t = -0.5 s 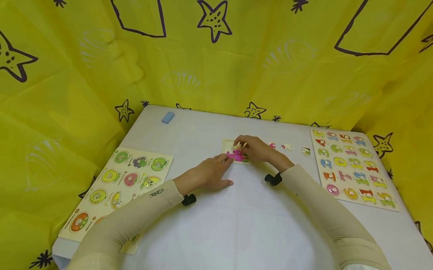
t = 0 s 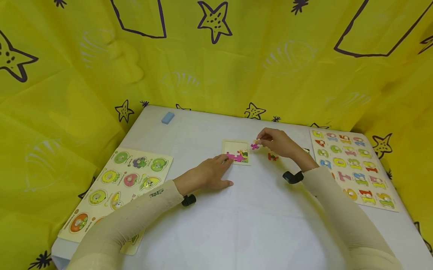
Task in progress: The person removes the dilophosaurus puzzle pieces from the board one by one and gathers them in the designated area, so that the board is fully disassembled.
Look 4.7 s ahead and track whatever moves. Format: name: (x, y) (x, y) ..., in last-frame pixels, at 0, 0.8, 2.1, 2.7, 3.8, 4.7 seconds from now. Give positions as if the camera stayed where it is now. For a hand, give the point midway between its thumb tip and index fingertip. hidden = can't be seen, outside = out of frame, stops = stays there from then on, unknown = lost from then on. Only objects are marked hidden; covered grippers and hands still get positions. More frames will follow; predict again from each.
pink and yellow jigsaw piece: (255, 146) (290, 162) hidden (288, 160) stops
right hand: (262, 142) (295, 156) (262, 149) (247, 152) stops

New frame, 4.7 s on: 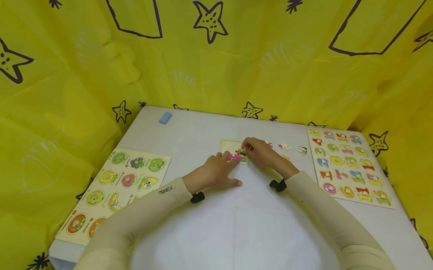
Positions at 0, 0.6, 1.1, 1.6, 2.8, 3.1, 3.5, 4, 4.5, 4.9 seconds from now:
green and orange jigsaw piece: (241, 151) (254, 145) (300, 163) (303, 163) stops
left hand: (244, 171) (244, 173) (243, 173) (242, 173) (231, 172) stops
right hand: (246, 150) (261, 143) (306, 160) (310, 162) (256, 156) (238, 154) (230, 154) stops

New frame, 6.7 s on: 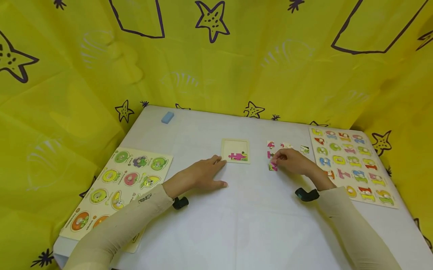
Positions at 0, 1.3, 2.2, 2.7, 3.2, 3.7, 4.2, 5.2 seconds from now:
mostly pink jigsaw piece: (236, 156) (236, 156) (235, 157) (235, 157) (235, 157) (235, 156) (238, 154) (291, 168)
right hand: (276, 162) (244, 155) (239, 156) (239, 156) (239, 156) (240, 154) (244, 153) (298, 167)

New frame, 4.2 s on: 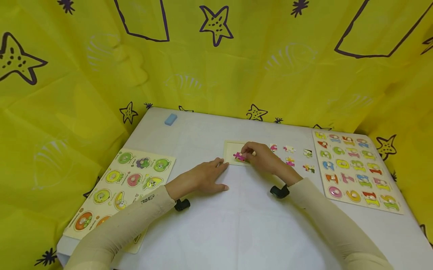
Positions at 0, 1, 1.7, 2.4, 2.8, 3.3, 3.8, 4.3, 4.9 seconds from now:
mostly pink jigsaw piece: (240, 157) (294, 172) (293, 177) (293, 177) hidden hidden hidden hidden hidden
right hand: (246, 155) (301, 170) (297, 175) (282, 164) (257, 158) (246, 157) (247, 158) (247, 159) (251, 155)

